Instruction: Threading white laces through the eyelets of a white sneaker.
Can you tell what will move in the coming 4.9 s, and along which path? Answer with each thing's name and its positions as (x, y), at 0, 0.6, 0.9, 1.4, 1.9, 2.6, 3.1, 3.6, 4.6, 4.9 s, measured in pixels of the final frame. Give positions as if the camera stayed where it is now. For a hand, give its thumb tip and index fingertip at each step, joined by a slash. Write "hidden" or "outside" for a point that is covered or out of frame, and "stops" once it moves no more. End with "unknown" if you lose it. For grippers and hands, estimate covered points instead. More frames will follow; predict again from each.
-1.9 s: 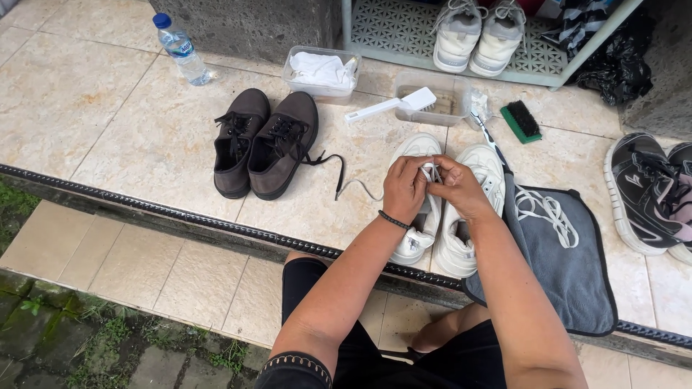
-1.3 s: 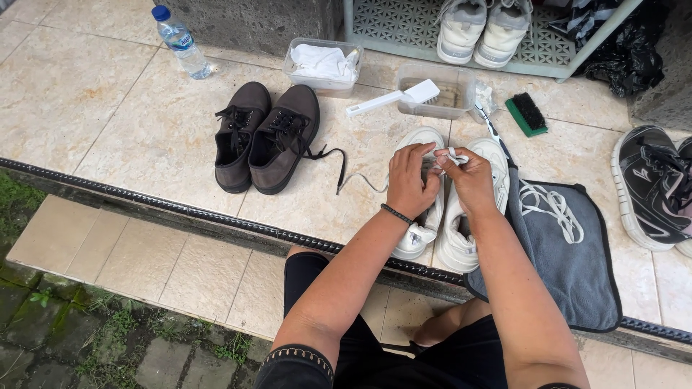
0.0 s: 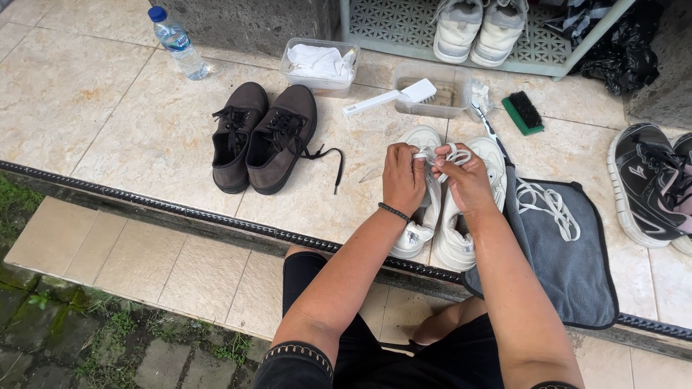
white shoelace: (448, 158) (446, 165) (448, 165) (460, 161) (468, 165) (446, 161) (444, 161) (450, 158) (440, 163) (442, 161)
left hand: (418, 155)/(417, 156) (440, 167)/(439, 165) (441, 168)/(443, 165) (431, 169)/(437, 147) (436, 166)/(441, 158) (423, 154)/(426, 159) (427, 157)/(432, 158) (427, 155)/(430, 155) (431, 160)/(438, 157) (421, 167)/(422, 151)
right hand: (436, 162)/(440, 150) (429, 172)/(428, 158) (434, 168)/(430, 159) (445, 153)/(442, 151) (474, 164)/(467, 164) (425, 163)/(431, 155) (426, 162)/(433, 156) (438, 153)/(442, 152) (427, 161)/(432, 157) (427, 159)/(431, 159)

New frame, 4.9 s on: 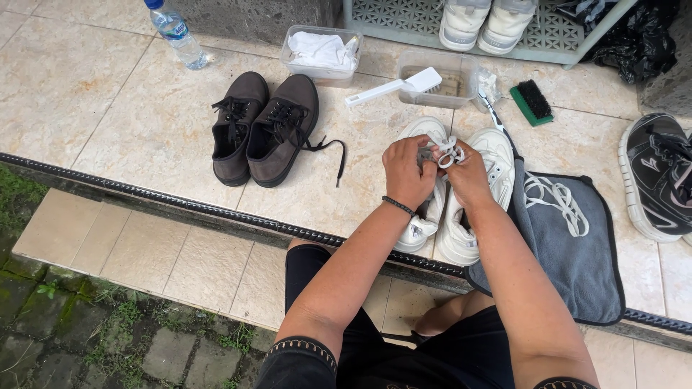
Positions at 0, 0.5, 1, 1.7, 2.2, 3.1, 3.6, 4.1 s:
left hand: (426, 159)/(427, 143) (424, 154)/(426, 144) (416, 154)/(417, 147) (421, 155)/(413, 147) (421, 153)/(414, 149) (407, 153)/(408, 142) (411, 147)/(415, 135) (425, 149)/(427, 139)
right hand: (431, 150)/(436, 150) (434, 149)/(440, 149) (436, 170)/(435, 148) (436, 155)/(435, 145) (436, 150)/(436, 144) (426, 154)/(433, 144) (433, 156)/(437, 146) (439, 148)/(444, 137)

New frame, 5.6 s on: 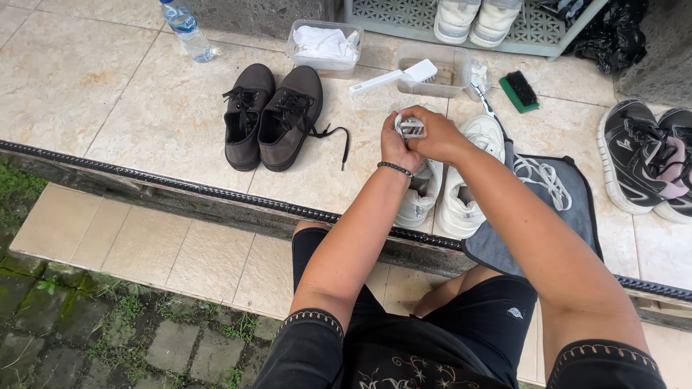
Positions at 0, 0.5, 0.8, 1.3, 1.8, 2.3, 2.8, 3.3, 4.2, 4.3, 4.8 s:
white shoelace: (410, 126) (372, 105) (356, 115) (348, 122) stops
white sneaker: (419, 178) (419, 178) (419, 178) (426, 161) (410, 159) (404, 153) (400, 151) (391, 149) stops
white sneaker: (470, 178) (470, 178) (470, 178) (473, 174) (456, 165) (440, 160) stops
gray cloth: (541, 216) (541, 216) (541, 216) (541, 216) (537, 207) (528, 207) (524, 207) (506, 204) stops
left hand: (399, 103)/(411, 105) (370, 103)/(371, 100) (364, 128)/(357, 103) (428, 173)/(426, 144) (388, 162)/(407, 133) (413, 168)/(411, 144) (432, 180)/(420, 162) (426, 172)/(417, 153) (445, 149)/(430, 138) (445, 149)/(430, 138) (433, 146)/(427, 140)
right hand: (410, 143)/(400, 119) (489, 142)/(484, 127) (499, 176)/(502, 164) (472, 187)/(490, 159) (456, 185)/(467, 150) (475, 170)/(474, 153) (466, 170)/(467, 151) (472, 173)/(474, 155) (494, 128)/(499, 121) (494, 129)/(499, 121) (521, 136)/(532, 130)

